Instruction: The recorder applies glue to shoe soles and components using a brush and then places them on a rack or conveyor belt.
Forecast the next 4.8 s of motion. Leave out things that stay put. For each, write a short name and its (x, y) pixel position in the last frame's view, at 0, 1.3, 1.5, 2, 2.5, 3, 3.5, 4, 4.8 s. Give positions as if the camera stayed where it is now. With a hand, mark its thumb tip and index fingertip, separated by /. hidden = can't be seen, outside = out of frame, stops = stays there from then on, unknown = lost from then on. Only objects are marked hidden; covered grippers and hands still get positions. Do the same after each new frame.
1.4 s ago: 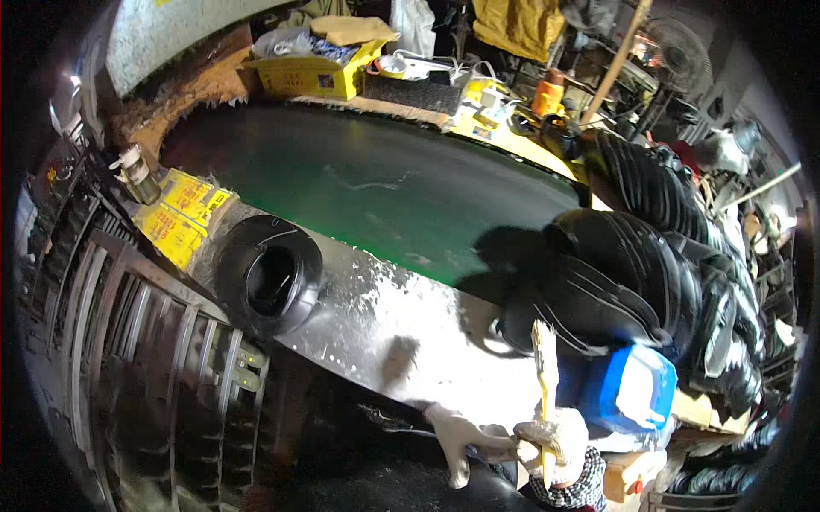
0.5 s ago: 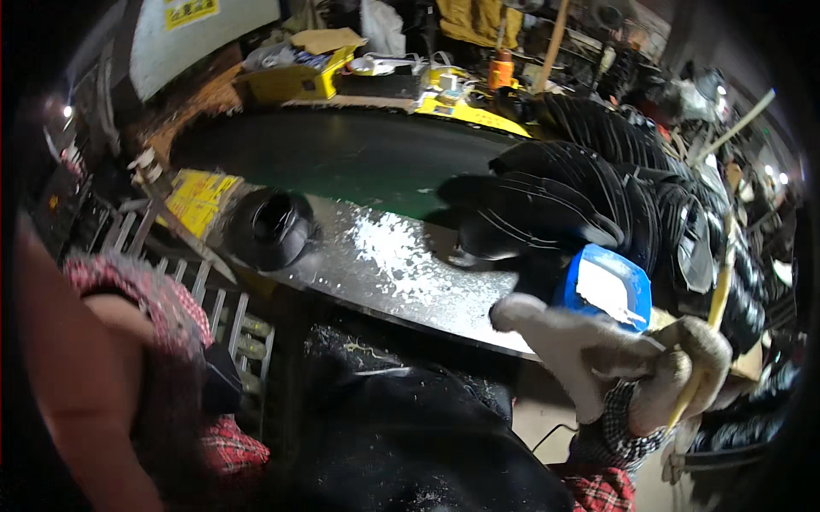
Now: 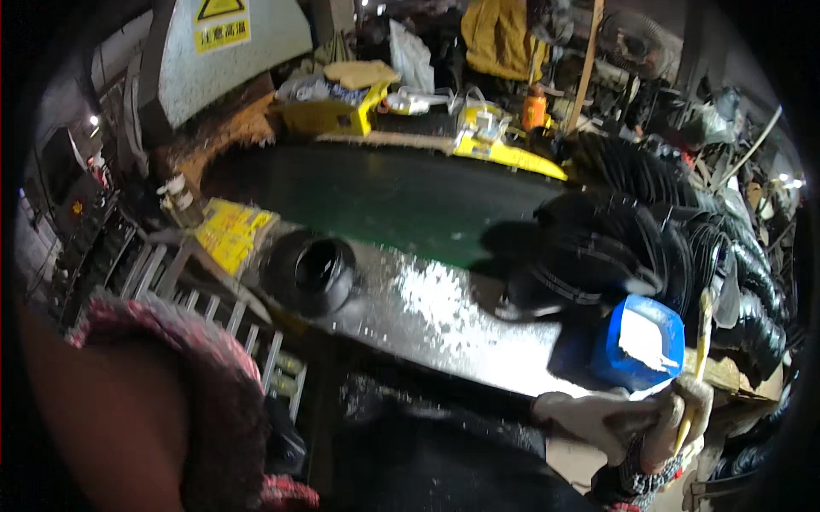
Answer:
wooden glue brush: (701, 358) (676, 360) (672, 361) (655, 361) (664, 376) (666, 396) (627, 357) (551, 324) (521, 319)
right hand: (673, 395)/(677, 385) (644, 392)/(655, 380) (642, 390)/(653, 378) (610, 387)/(628, 369) (617, 404)/(636, 389) (621, 417)/(636, 407) (585, 390)/(596, 375) (526, 346)/(531, 339) (495, 366)/(505, 351)

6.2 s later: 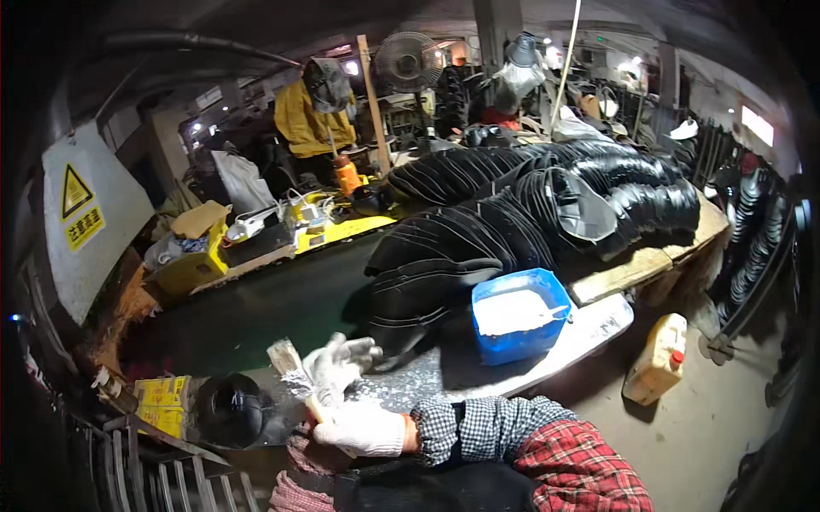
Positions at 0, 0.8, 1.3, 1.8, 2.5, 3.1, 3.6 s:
wooden glue brush: (302, 388) (351, 378) (440, 386) (515, 319) (510, 326) (344, 332) (286, 473)
black shoe upper: (232, 410) (232, 410) (232, 413) (150, 405) (325, 411) (318, 419) (319, 371)
left hand: (318, 357)/(354, 338) (285, 389)/(312, 369) (221, 413)/(212, 414) (169, 421)/(167, 403) (332, 427)/(333, 446) (328, 442)/(331, 436) (318, 425)/(321, 406)
right hand: (321, 437)/(319, 432) (362, 436)/(353, 421) (452, 401)/(452, 385) (537, 338)/(533, 328) (526, 327)/(525, 326) (359, 338)/(358, 333) (315, 485)/(298, 467)

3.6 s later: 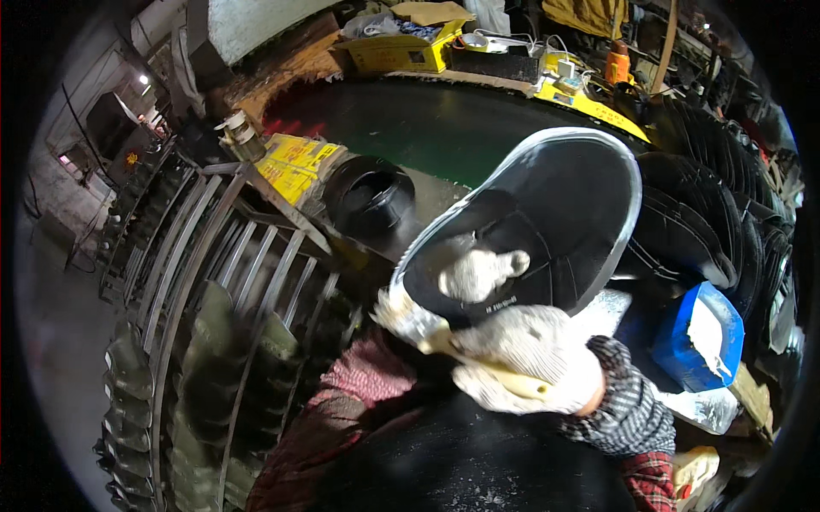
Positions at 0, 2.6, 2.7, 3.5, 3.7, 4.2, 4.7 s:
wooden glue brush: (442, 342) (521, 326) (527, 327) (721, 348) (720, 356) (525, 268) (466, 346)
black shoe upper: (532, 230) (408, 114) stops
green shoe last with white insole: hidden (107, 390) (104, 390) (533, 296) (495, 305) (451, 291) (444, 302)
left hand: (497, 292)/(515, 273) (126, 352)/(116, 355) (122, 357)/(117, 354) (414, 299)/(457, 308) (409, 312)/(460, 339) (424, 327)/(444, 326) (422, 318)/(453, 324)
right hand: (468, 381)/(464, 345) (542, 329)/(542, 317) (548, 330)/(548, 319) (738, 344)/(732, 351) (741, 361)/(734, 360) (536, 263)/(533, 264) (490, 305)/(485, 303)

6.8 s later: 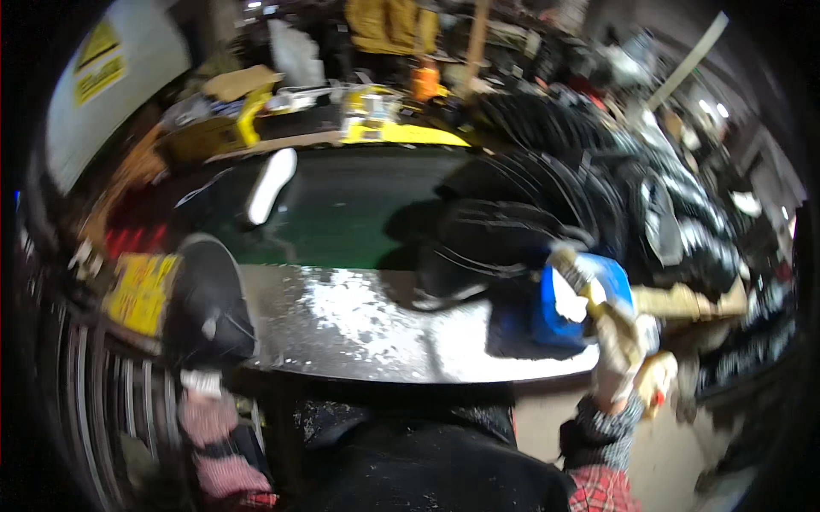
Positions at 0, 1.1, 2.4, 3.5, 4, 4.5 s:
wooden glue brush: (589, 292) (420, 331) (418, 405) (462, 335) (395, 329) (431, 365)
black shoe upper: (208, 305) (299, 355) (301, 322) (209, 198) stops
left hand: (209, 321)/(209, 305) (329, 388)/(335, 388) (303, 346)/(317, 362) (296, 250)/(292, 256) unknown
right hand: (593, 320)/(594, 312) (452, 308)/(441, 308) (446, 408)/(435, 392) (483, 333)/(480, 332) (420, 339)/(413, 326) (451, 366)/(448, 358)

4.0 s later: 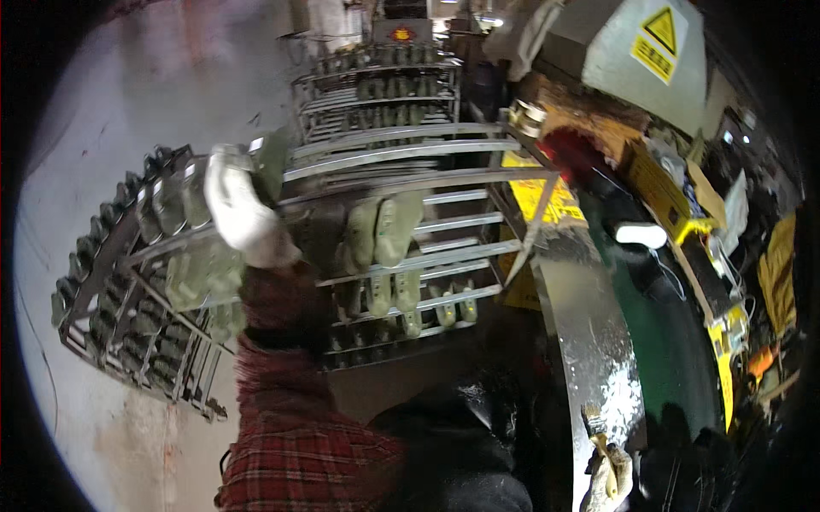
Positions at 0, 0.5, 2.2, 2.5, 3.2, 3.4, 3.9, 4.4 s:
wooden glue brush: (601, 444) (596, 483) (591, 413) (559, 430) (618, 404) (607, 395) (621, 449) outside
green shoe last with white insole: (260, 169) (362, 133) (567, 396) (567, 389) (554, 377) (556, 370) (626, 321) (681, 272)
stack of black shoe uppers: (673, 476) (673, 476) (673, 476) (673, 476) (673, 476) (673, 476) (673, 476) (665, 499)
left hand: (244, 163)/(248, 146) (311, 139)/(340, 133) (522, 375)/(536, 402) (531, 365)/(547, 395) (507, 360)/(524, 393) (511, 354)/(529, 384) (604, 315)/(604, 329) (635, 500)/(698, 467)
right hand: (601, 466)/(601, 457) (597, 497)/(602, 493) (609, 420)/(603, 420) (595, 444)/(582, 431) (619, 431)/(625, 419) (604, 427)/(609, 417) (608, 478)/(623, 464) outside

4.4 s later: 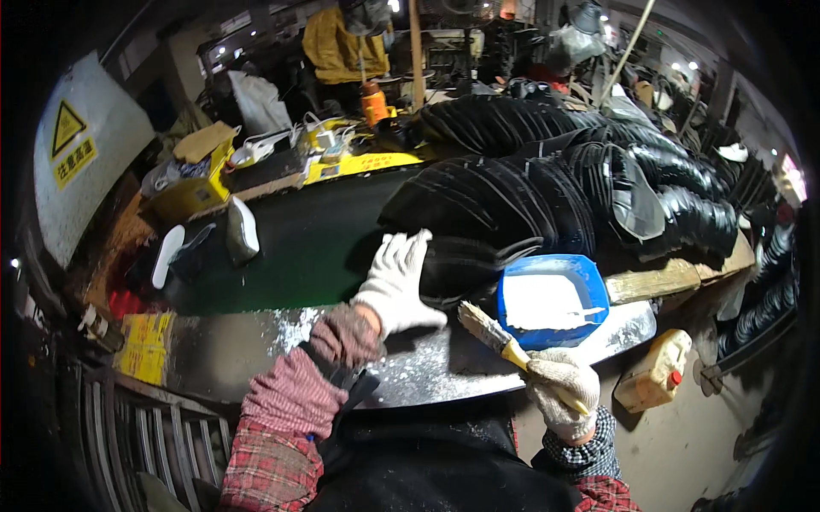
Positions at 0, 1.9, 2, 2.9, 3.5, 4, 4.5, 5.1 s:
wooden glue brush: (512, 352) (563, 291) (604, 280) (334, 320) (237, 435) (379, 420) (411, 377) (380, 378)
stack of black shoe uppers: (455, 269) (194, 359) stops
black shoe upper: hidden (121, 362) (104, 365) (309, 390) (308, 340) (297, 345) (270, 338) (211, 273)
left hand: (440, 317)/(420, 232) (141, 360)/(145, 350) (143, 368)/(149, 354) (320, 406)/(322, 394) (320, 395)/(327, 384) (281, 385)/(288, 366) (278, 358)/(277, 338) (139, 455)/(134, 446)
right hand: (528, 385)/(531, 364) (573, 332)/(576, 309) (605, 303)/(610, 283) (352, 341)/(346, 318) (258, 466)/(246, 433) (409, 416)/(401, 409) (431, 377)/(432, 372) (402, 374)/(403, 365)

